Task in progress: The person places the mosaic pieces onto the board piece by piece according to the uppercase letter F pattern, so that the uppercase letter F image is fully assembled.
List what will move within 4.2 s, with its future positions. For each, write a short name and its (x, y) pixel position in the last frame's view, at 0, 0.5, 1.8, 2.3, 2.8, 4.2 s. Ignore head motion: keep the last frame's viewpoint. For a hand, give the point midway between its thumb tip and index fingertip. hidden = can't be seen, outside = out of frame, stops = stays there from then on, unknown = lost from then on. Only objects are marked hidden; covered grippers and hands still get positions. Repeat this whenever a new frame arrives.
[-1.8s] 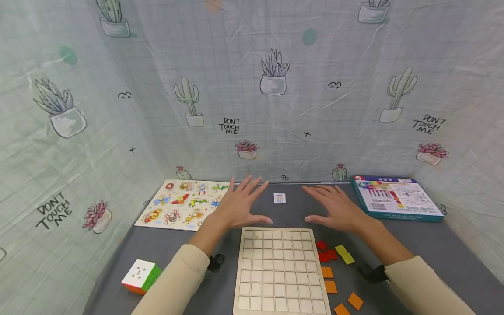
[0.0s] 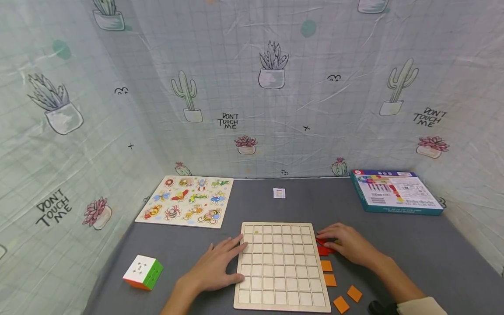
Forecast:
red square mosaic tile: (320, 241) (321, 241) (315, 227) (300, 226) (281, 235) (267, 237)
right hand: (320, 242) (319, 242) (311, 230) (299, 228) (280, 239) (265, 241)

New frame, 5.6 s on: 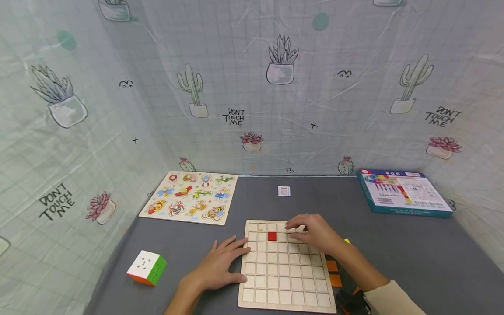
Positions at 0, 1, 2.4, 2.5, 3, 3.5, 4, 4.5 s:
red square mosaic tile: hidden (329, 252) (318, 226) (316, 225) (299, 226) (284, 235) stops
right hand: (287, 233) (327, 255) (319, 230) (316, 228) (299, 229) (283, 238) stops

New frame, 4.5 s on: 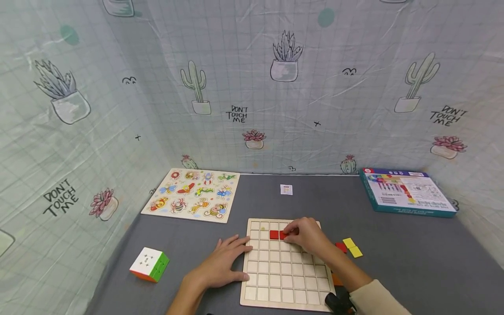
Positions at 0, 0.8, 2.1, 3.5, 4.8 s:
red square mosaic tile: (341, 247) (341, 247) (341, 247) (338, 246) (296, 236)
right hand: (282, 238) (283, 239) (319, 230) (335, 249) (295, 237)

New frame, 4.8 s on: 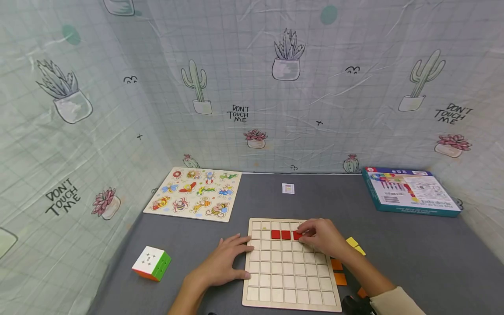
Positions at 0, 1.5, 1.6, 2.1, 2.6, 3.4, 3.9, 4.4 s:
right hand: (297, 237) (294, 238) (294, 238) (295, 238) (325, 234) (336, 266) stops

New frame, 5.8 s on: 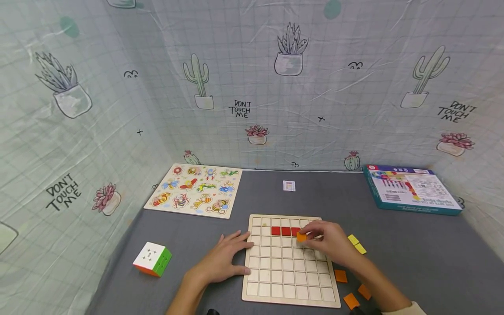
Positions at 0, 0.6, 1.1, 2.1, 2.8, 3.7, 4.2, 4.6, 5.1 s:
orange square mosaic tile: (302, 237) (278, 241) stops
orange square mosaic tile: (341, 276) (341, 276) (341, 276) (341, 276) (341, 276) (341, 276) (342, 271) (334, 253) (290, 249)
right hand: (299, 240) (276, 243) (275, 244) (275, 245) (296, 237) (340, 279) (341, 276) (332, 257) (288, 251)

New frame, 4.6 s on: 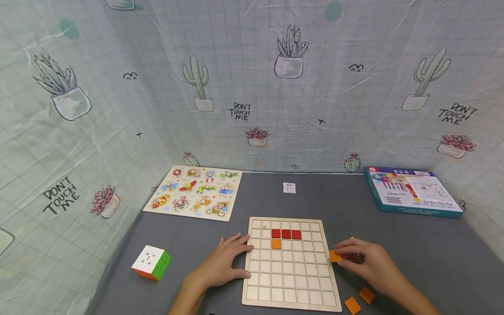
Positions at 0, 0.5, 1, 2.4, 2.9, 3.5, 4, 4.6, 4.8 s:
orange square mosaic tile: (335, 256) (290, 253) (277, 256) stops
right hand: (333, 260) (289, 254) (275, 258) (275, 259) (276, 258) (324, 261) (362, 291) (364, 299) (364, 297)

